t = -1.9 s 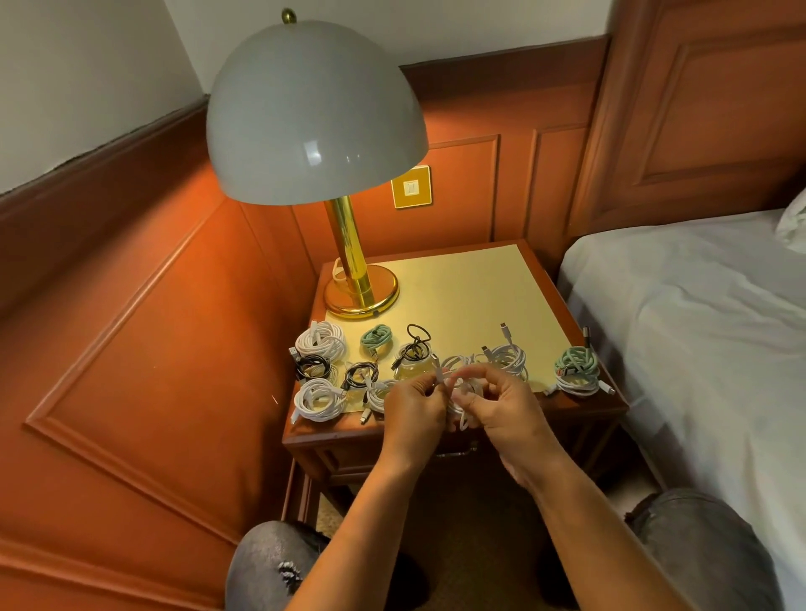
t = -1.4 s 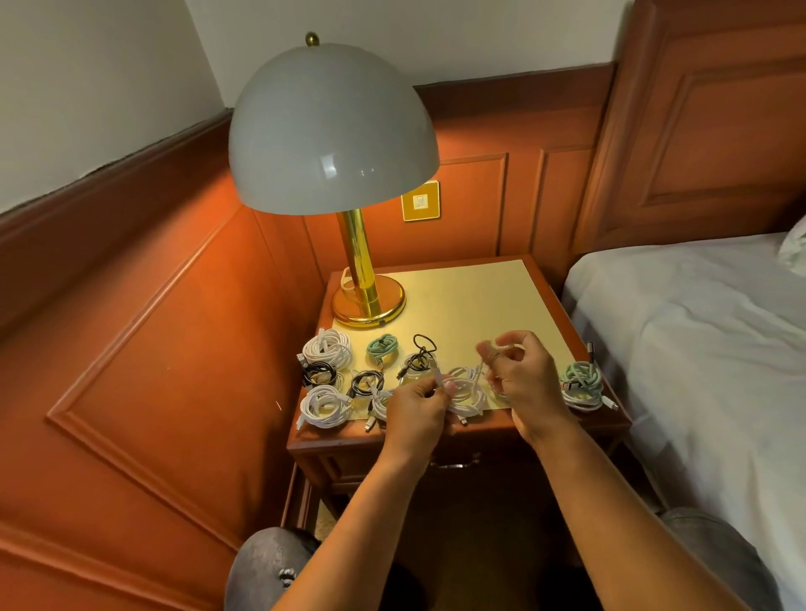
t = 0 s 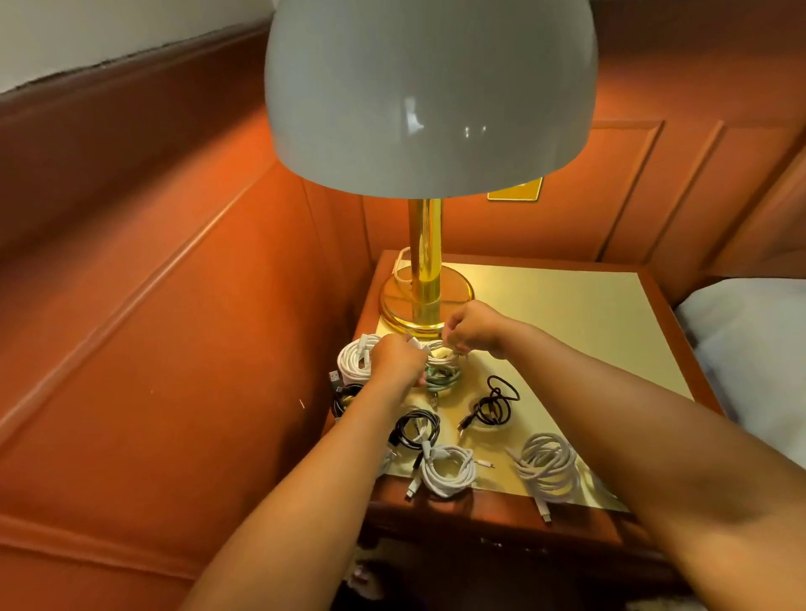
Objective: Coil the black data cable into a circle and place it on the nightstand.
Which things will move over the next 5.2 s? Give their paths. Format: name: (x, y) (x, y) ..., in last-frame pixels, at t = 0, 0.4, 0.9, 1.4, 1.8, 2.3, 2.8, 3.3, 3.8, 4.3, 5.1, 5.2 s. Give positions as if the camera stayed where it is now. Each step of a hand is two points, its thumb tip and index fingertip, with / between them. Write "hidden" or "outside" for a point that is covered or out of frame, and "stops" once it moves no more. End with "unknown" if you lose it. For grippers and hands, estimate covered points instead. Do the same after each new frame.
thin white data cable: (437, 354) (447, 368) stops
black data cable: (492, 404) (492, 404) (492, 404) (493, 404) (561, 360) (642, 534) (615, 553) (650, 562) (631, 530) (585, 591) (646, 583) outside
left hand: (418, 349)/(414, 350) (421, 375)/(423, 379) (417, 380)/(424, 383) (470, 399)/(475, 391) (545, 357)/(539, 360) (593, 518)/(599, 520) (578, 510)/(593, 544) (590, 525)/(617, 513) (571, 498)/(594, 527) (505, 454)/(538, 492) (577, 504)/(594, 561) (583, 515)/(609, 579)
right hand: (458, 345)/(448, 345) (459, 354)/(451, 356) (488, 341)/(474, 344) (503, 380)/(501, 380) (624, 340)/(601, 346) (766, 551)/(772, 545) (699, 605)/(671, 527) (798, 586)/(746, 602) (799, 573)/(771, 559) outside outside outside

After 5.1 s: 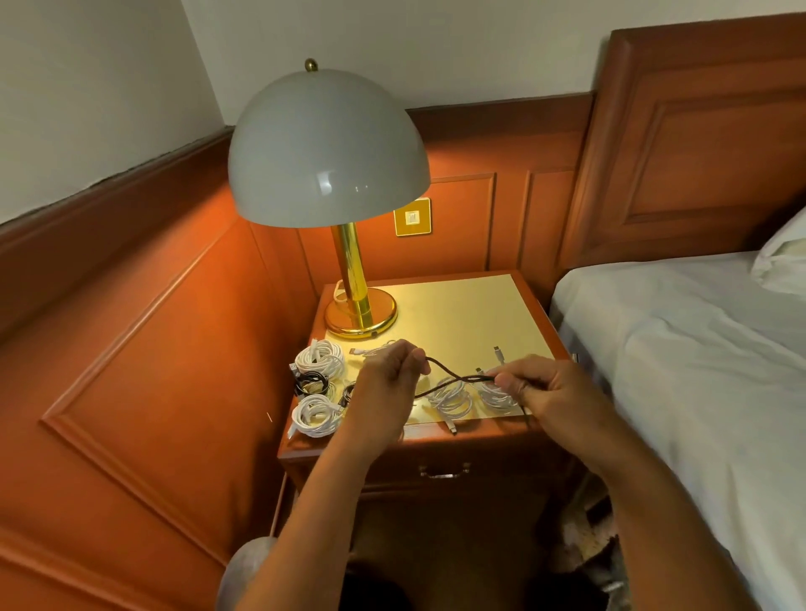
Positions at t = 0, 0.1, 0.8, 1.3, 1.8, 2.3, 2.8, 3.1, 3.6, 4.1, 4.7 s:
black data cable: (453, 378) (463, 377) (480, 396) (538, 424) (478, 448) (467, 411) (418, 417) (457, 398) (433, 374) (453, 376) (435, 382)
left hand: (417, 348)/(428, 373) (413, 344)/(427, 367) (453, 395)/(472, 442) (469, 414)/(482, 468) (459, 429)/(461, 430) (468, 393)/(491, 407) (423, 361)/(445, 387) (452, 405)/(460, 442) (419, 347)/(453, 342) (453, 376)/(473, 398) (433, 357)/(468, 372)
right hand: (495, 370)/(481, 372) (521, 348)/(505, 351) (480, 392)/(460, 398) (524, 413)/(511, 404) (513, 440)/(504, 451) (460, 418)/(448, 395) (451, 477)/(430, 493) (463, 372)/(490, 386) (454, 454)/(455, 498) (466, 317)/(483, 322) (461, 410)/(461, 439)

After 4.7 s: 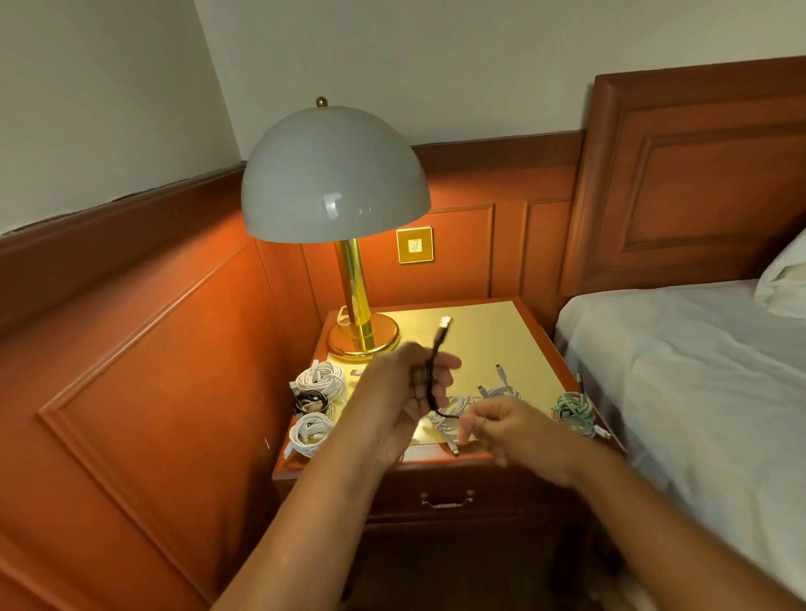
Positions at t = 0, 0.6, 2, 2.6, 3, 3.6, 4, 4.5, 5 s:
black data cable: (432, 384) (450, 367) (431, 398) (441, 399) (457, 409) (460, 431) (461, 431) (464, 442) (474, 449)
left hand: (430, 357)/(464, 370) (445, 372)/(467, 389) (417, 393)/(429, 388) (426, 386)/(434, 391) (442, 396)/(446, 403) (442, 426)/(459, 440) (443, 420)/(454, 430) (447, 428)/(456, 432) (464, 447)/(471, 455)
right hand: (459, 415)/(459, 446) (444, 359)/(441, 353) (445, 330)/(442, 332) (467, 412)/(483, 414) (480, 405)/(473, 410) (489, 414)/(479, 415) (498, 417)/(488, 406) (467, 435)/(466, 425) (470, 443)/(467, 439)

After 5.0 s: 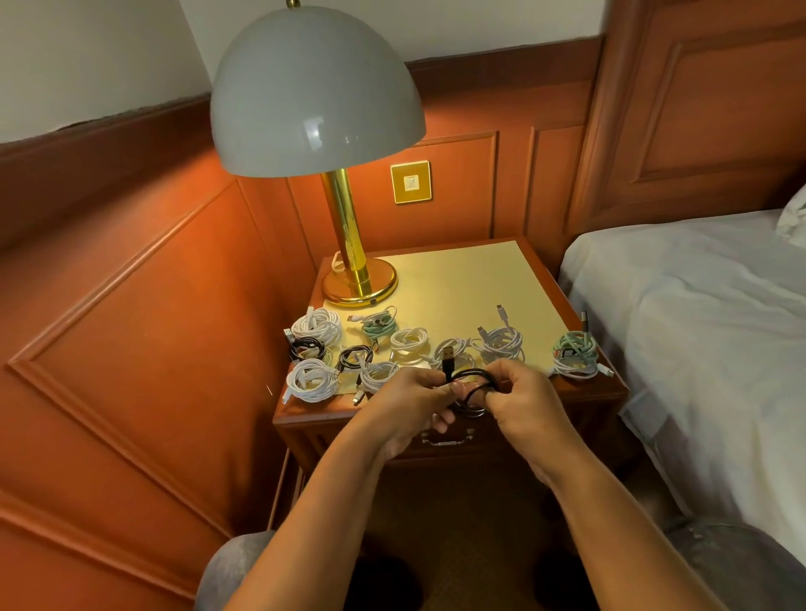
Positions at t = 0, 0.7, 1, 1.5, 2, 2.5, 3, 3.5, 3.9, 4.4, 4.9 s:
black data cable: (472, 389) (465, 379) (466, 372) (467, 379) (464, 376) (475, 368) (484, 379) (476, 368) (471, 377) (446, 355) (405, 321)
left hand: (462, 387)/(469, 396) (454, 379)/(459, 392) (450, 364)/(459, 380) (456, 376)/(468, 386) (453, 369)/(461, 384) (460, 369)/(467, 385) (473, 371)/(482, 381) (460, 351)/(459, 347) (457, 371)/(456, 366) (429, 353)/(430, 354) (390, 312)/(387, 311)
right hand: (468, 383)/(465, 379) (498, 334)/(485, 336) (495, 342)/(487, 352) (489, 377)/(468, 380) (463, 402)/(435, 356) (526, 300)/(514, 295) (490, 353)/(482, 352) (486, 368)/(471, 357) (485, 370)/(476, 348) (448, 348)/(440, 340) (408, 311)/(403, 312)

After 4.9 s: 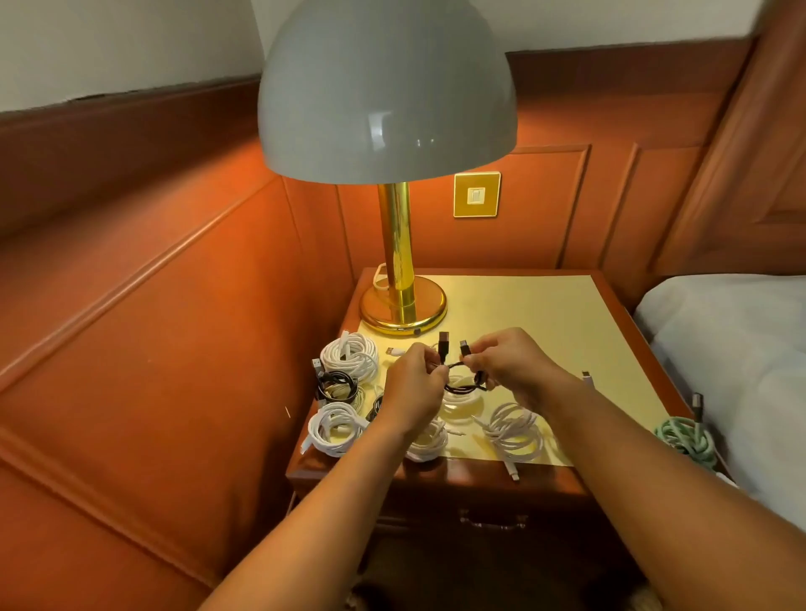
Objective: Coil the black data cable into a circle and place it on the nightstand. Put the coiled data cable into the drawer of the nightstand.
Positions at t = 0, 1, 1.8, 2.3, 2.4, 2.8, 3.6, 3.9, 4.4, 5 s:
wooden nightstand drawer: (491, 517) (491, 517) (491, 517) (491, 517) (491, 517) (491, 517) (484, 516) (485, 514) (489, 541) (496, 558)
left hand: (445, 361)/(441, 358) (443, 372)/(434, 382) (452, 394)/(461, 411) (463, 447)/(473, 459) (469, 463)/(478, 471) (456, 537)/(467, 545) (468, 511)/(468, 510) (465, 514)/(466, 513) (466, 571)/(473, 568) (468, 590)/outside
right hand: (467, 363)/(461, 364) (475, 363)/(462, 365) (556, 415)/(542, 416) (578, 484)/(559, 500) (568, 498)/(554, 518) (520, 530)/(510, 540) (506, 518)/(505, 520) (510, 523)/(507, 530) (515, 570)/(506, 575) (543, 608)/outside

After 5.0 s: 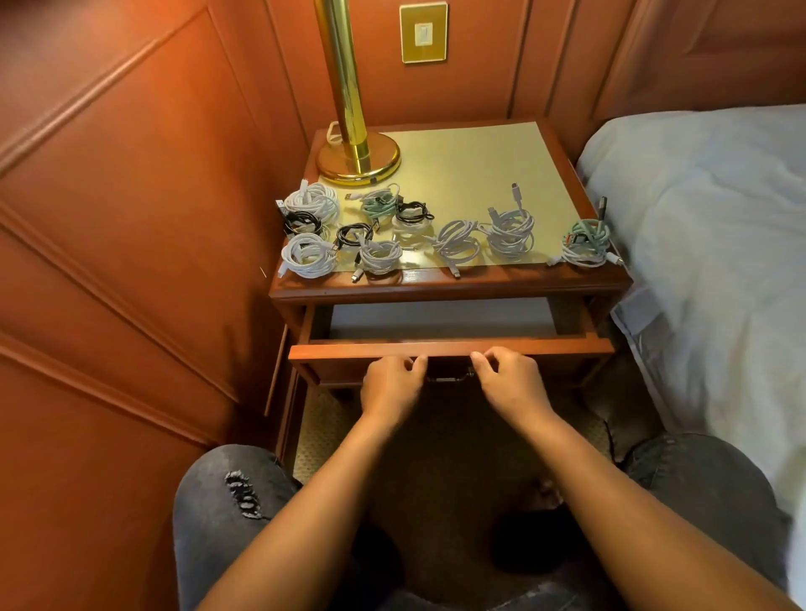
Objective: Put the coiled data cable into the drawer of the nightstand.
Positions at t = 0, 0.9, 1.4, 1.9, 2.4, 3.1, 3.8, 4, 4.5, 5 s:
wooden nightstand drawer: (450, 357) (447, 362) (449, 380) (449, 391) (441, 390) stops
thick white coiled cable bunch: (311, 203) (311, 203) (311, 203) (311, 203) (311, 203) (311, 203) (312, 202) (313, 205) (310, 203) (308, 184)
left hand: (422, 353)/(419, 376) (433, 361)/(400, 354) (434, 410)/(402, 402) (437, 441)/(403, 434) (419, 414)/(400, 403) (281, 216)/(290, 222) (295, 207)/(293, 227) (302, 222)/(300, 231) (304, 230)/(297, 229) (295, 222)/(296, 222)
right hand: (475, 353)/(479, 369) (457, 361)/(484, 354) (459, 408)/(487, 409) (460, 439)/(495, 449) (459, 415)/(481, 393) (340, 160)/(353, 182) (292, 180)/(313, 173) (298, 188)/(314, 182) (299, 190)/(311, 182) (308, 173)/(309, 172)

